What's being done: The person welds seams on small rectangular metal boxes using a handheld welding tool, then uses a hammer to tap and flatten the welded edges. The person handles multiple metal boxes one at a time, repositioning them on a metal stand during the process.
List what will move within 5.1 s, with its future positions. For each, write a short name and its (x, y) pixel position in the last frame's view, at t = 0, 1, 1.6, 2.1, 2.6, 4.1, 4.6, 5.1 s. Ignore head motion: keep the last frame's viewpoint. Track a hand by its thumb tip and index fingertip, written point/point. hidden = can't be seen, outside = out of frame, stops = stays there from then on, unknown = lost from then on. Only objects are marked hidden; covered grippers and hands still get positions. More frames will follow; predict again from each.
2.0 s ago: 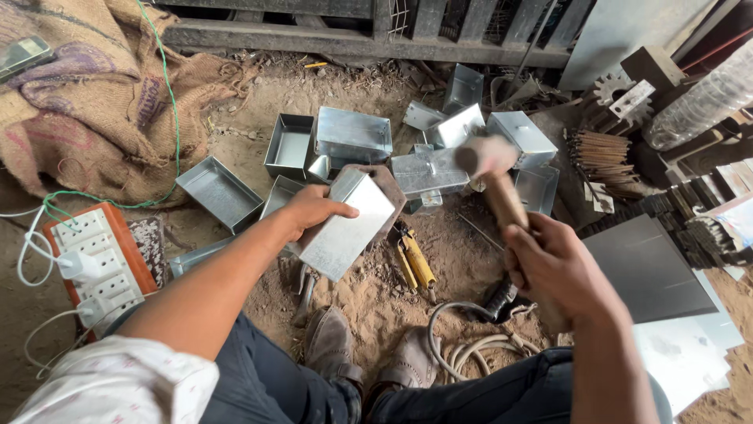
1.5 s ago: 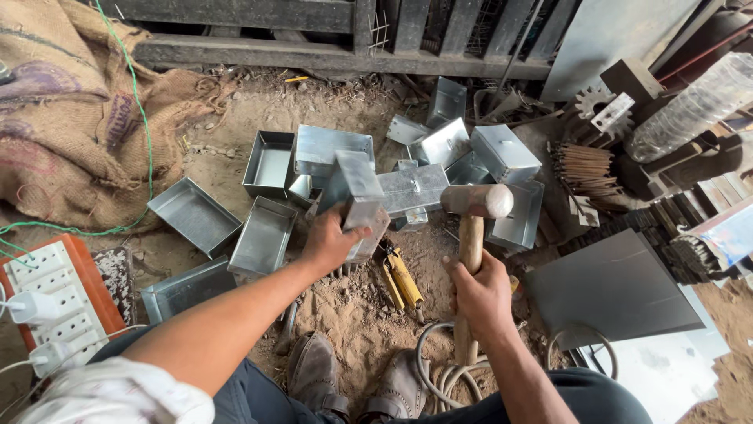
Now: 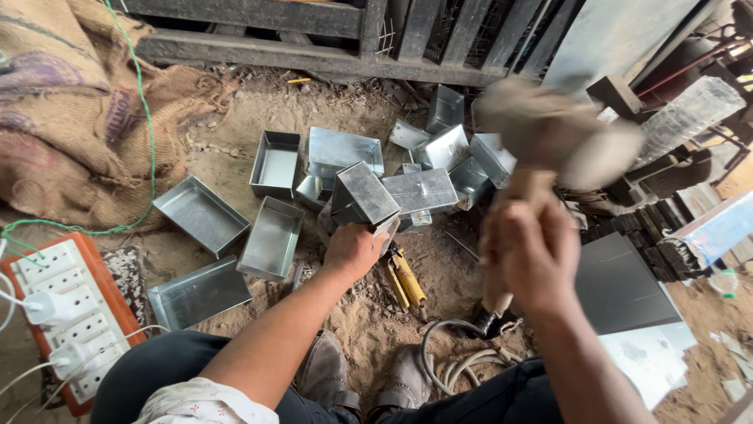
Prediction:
rectangular galvanized metal box: (365, 200) (366, 197) (364, 197) (375, 207) (330, 229) (342, 216) (348, 212) (349, 213)
wooden-handled hammer: (524, 200) (446, 234) (435, 261) (449, 249) (441, 253) (426, 249) (426, 250) (405, 249)
left hand: (387, 234)/(376, 243) (384, 236)/(377, 236) (381, 237)/(367, 242) (370, 195)/(369, 203) (355, 204)/(332, 219) (351, 248)/(357, 222) (353, 255)/(365, 174) (358, 255)/(357, 182)
right hand: (509, 204)/(493, 212) (433, 233)/(432, 248) (419, 252)/(422, 273) (434, 242)/(435, 258) (425, 248)/(428, 266) (415, 240)/(416, 263) (419, 241)/(417, 267) (400, 253)/(414, 272)

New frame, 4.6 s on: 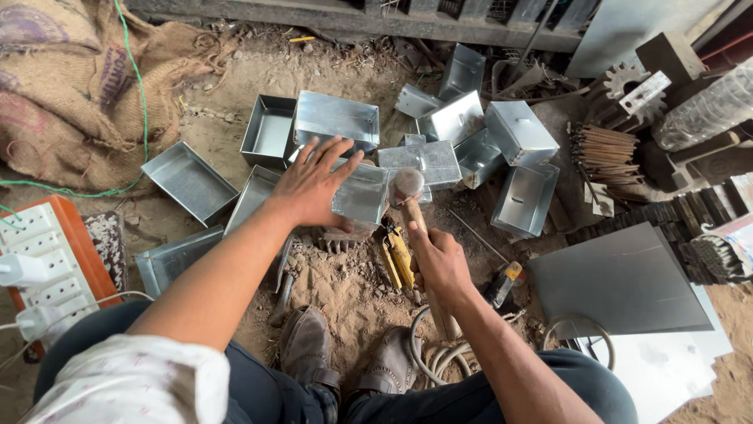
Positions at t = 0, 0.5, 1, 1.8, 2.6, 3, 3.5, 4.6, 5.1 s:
wooden-handled hammer: (421, 236) (398, 233) (433, 231) (440, 233) (434, 200) (418, 209) (436, 200) (449, 222) (443, 219)
left hand: (346, 237)/(360, 149) (351, 237)/(353, 158) (355, 236)/(362, 161) (363, 175)/(350, 188) (356, 171)/(345, 172) (357, 175)/(345, 179) (358, 175)/(345, 179) (414, 193)/(405, 177) outside
right hand: (413, 225)/(411, 253) (392, 238)/(408, 258) (426, 214)/(425, 243) (438, 218)/(426, 242) (435, 187)/(422, 214) (407, 201)/(404, 225) (435, 197)/(420, 219) (439, 203)/(435, 227) (431, 207)/(430, 228)

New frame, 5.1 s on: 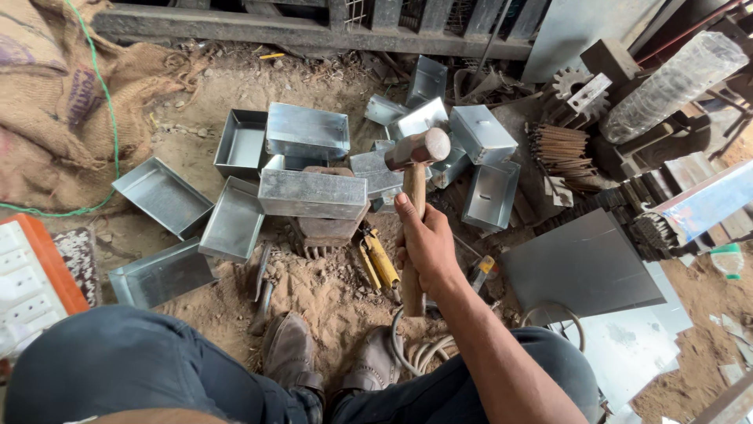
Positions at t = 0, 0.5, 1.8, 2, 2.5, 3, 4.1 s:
rectangular galvanized metal box: (313, 193) (313, 193) (336, 172) (339, 173) stops
wooden-handled hammer: (414, 208) (418, 206) (404, 223) (403, 219) (404, 218) (403, 208) (417, 203)
left hand: outside outside (360, 208)/(356, 202) (360, 209)/(352, 205) (362, 210)/(354, 212) (362, 210)/(354, 212) (361, 212)/(352, 218)
right hand: (401, 197)/(403, 219) (403, 201)/(405, 219) (386, 224)/(394, 237) (385, 226)/(395, 240) (389, 223)/(395, 238) (385, 217)/(391, 231) (400, 206)/(403, 224)

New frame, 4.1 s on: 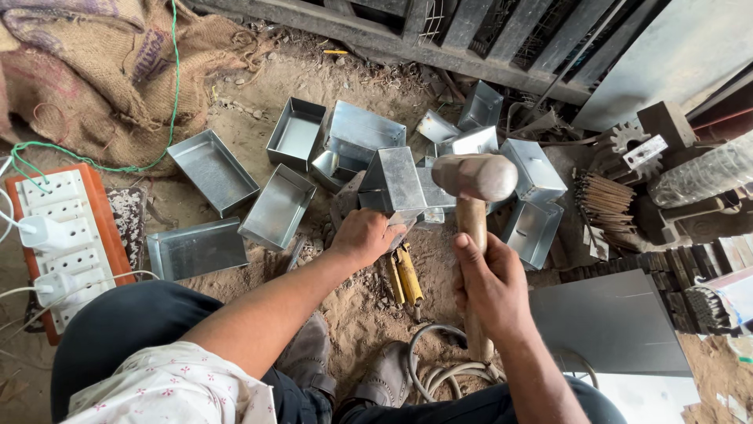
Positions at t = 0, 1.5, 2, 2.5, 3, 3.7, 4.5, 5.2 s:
rectangular galvanized metal box: (392, 186) (391, 185) (384, 197) (388, 218) (411, 226) (408, 221) (361, 196) (358, 201)
wooden-handled hammer: (473, 239) (453, 256) (449, 260) (465, 264) (430, 269) (447, 232) (469, 251) (429, 246)
left hand: (400, 230)/(388, 233) (392, 227)/(387, 228) (372, 190)/(366, 159) (356, 198)/(360, 189) (370, 232)/(373, 203) (375, 230)/(379, 206) (369, 188)/(381, 173) (366, 191)/(379, 180)
right hand: (458, 239)/(453, 255) (443, 251)/(443, 274) (439, 255)/(436, 279) (458, 254)/(449, 278) (422, 263)/(417, 278) (439, 237)/(432, 258) (470, 241)/(451, 259) (433, 240)/(417, 262)

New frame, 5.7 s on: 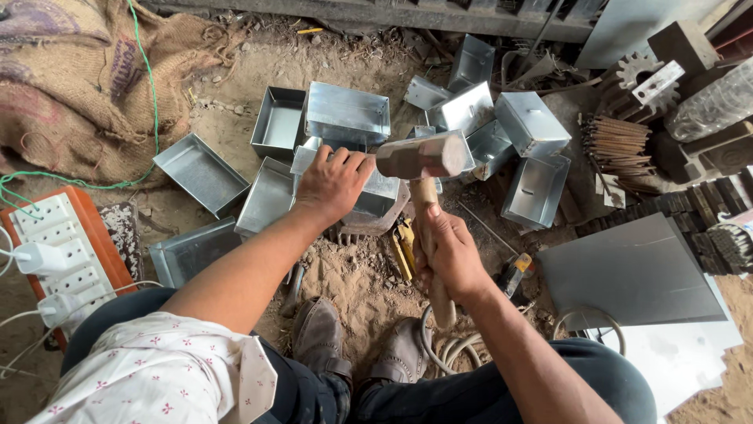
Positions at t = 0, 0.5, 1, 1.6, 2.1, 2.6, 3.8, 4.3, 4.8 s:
wooden-handled hammer: (428, 216) (427, 226) (418, 222) (443, 204) (426, 223) (426, 221) (426, 220) (442, 207) (439, 216)
right hand: (431, 208)/(416, 241) (429, 214)/(416, 243) (420, 213)/(413, 240) (437, 200)/(432, 227) (422, 207)/(421, 233) (418, 209)/(420, 240) (424, 205)/(422, 235) (435, 194)/(426, 221) (440, 211)/(431, 236)

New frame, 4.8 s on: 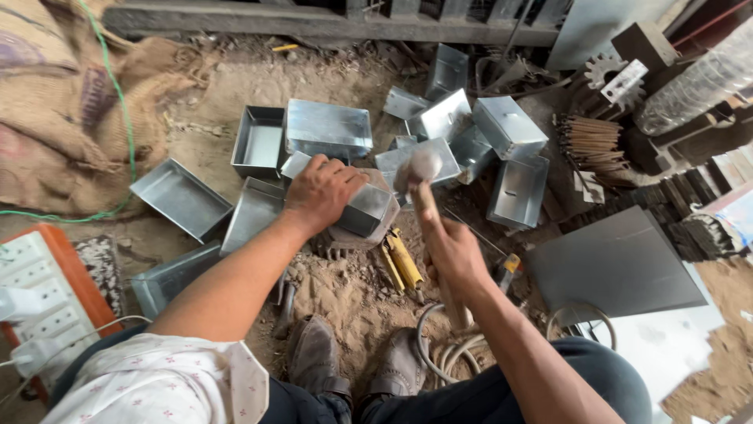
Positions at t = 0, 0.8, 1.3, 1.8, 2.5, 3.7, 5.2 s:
rectangular galvanized metal box: (338, 194) (340, 193) (342, 193) (338, 195) (341, 193) (362, 228) (383, 228)
wooden-handled hammer: (431, 224) (431, 230) (431, 228) (426, 230) (434, 234) (479, 216) (451, 234)
left hand: (350, 182)/(363, 178) (352, 182)/(364, 178) (351, 182)/(365, 180) (352, 183)/(362, 181) (340, 186)/(362, 177) (364, 206)/(376, 180) (369, 188)/(373, 183)
right hand: (432, 219)/(424, 245) (419, 223)/(419, 245) (421, 219)/(421, 250) (417, 219)/(417, 252) (427, 221)/(421, 249) (473, 200)/(466, 227) (420, 244)/(429, 239)

